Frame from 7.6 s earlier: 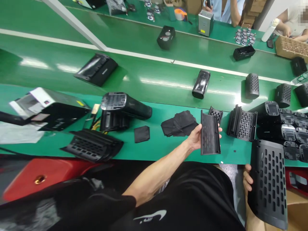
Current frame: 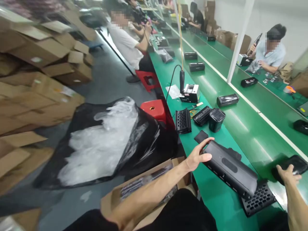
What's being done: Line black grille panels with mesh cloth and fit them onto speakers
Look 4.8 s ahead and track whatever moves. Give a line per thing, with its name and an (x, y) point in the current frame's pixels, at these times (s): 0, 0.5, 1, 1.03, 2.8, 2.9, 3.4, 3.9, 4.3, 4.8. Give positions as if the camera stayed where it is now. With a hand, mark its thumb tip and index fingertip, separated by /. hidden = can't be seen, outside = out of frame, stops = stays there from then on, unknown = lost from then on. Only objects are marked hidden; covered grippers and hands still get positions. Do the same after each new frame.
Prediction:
black speaker with grille: (230, 168) (254, 176) (263, 196) (263, 196) (257, 139) (257, 141) (259, 145) stops
black mesh cloth: hidden hidden hidden hidden hidden hidden (225, 162) (236, 181) (237, 195) (236, 204)
left hand: (211, 157)/(214, 139) (232, 160)/(237, 143) (241, 176)/(247, 154) (242, 176)/(247, 155) (259, 140)/(258, 138) (257, 142)/(255, 138) (229, 170)/(226, 167) (234, 191)/(230, 185) (238, 192)/(233, 184) (237, 198)/(238, 200)
right hand: (271, 153)/(283, 152) (265, 198)/(284, 179) (276, 221)/(294, 206) (276, 222)/(294, 206) (249, 211)/(252, 225) (250, 213)/(251, 226) (252, 216)/(252, 228) (234, 187)/(236, 189) (235, 193)/(235, 192) (239, 209)/(236, 209)

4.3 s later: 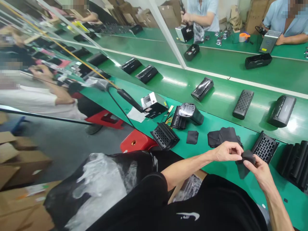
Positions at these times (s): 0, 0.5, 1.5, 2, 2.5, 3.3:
black grille panel: (264, 148) (264, 148) (259, 155) (254, 164) (256, 175) (267, 182)
black mesh cloth: (245, 162) (249, 168) (256, 154) (255, 164) (257, 177) (268, 184)
left hand: (242, 163)/(238, 157) (246, 165)/(249, 163) (267, 144)/(269, 140) (254, 147)/(250, 144) (251, 158)/(245, 154) (255, 171)/(255, 159)
right hand: (243, 162)/(245, 158) (253, 171)/(252, 170) (262, 166)/(261, 174) (268, 175)/(269, 171) (275, 182)/(271, 175) (290, 191)/(287, 189)

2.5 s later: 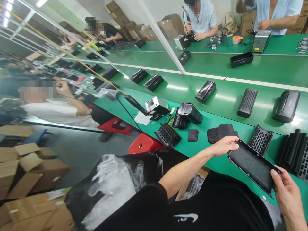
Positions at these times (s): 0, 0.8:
black grille panel: (254, 166) (264, 173)
black mesh cloth: (253, 167) (263, 173)
left hand: (244, 148)/(240, 146) (248, 159)/(250, 150)
right hand: (271, 171)/(269, 167) (286, 179)/(284, 178)

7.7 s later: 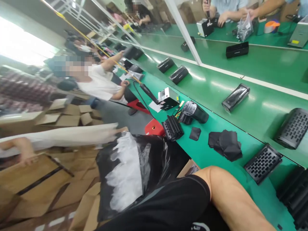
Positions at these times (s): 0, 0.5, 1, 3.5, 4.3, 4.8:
black grille panel: hidden hidden hidden (245, 193) (254, 206) (260, 204)
black mesh cloth: hidden hidden (229, 146) (240, 195) (252, 207) (259, 204)

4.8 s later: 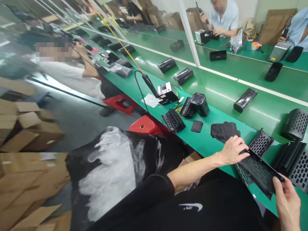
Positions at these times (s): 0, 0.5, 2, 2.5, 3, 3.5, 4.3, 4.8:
black grille panel: (260, 172) (255, 170) (260, 173) (262, 175) (264, 176) (263, 175) (263, 171) (247, 161)
black mesh cloth: (258, 173) (254, 170) (260, 173) (262, 175) (264, 176) (263, 176) (262, 171) (247, 160)
left hand: (250, 155)/(248, 151) (241, 153)/(239, 146) (249, 157)/(251, 152) (252, 159)/(253, 153) (254, 161)/(253, 154) (253, 159)/(254, 153) (247, 154)/(251, 150) (247, 142)/(252, 159)
right hand: (274, 176)/(274, 176) (272, 174)/(269, 173) (276, 176)/(275, 175) (280, 178)/(280, 180) (283, 180)/(283, 182) (288, 181)/(286, 179) (283, 175)/(280, 177) (264, 154)/(264, 154)

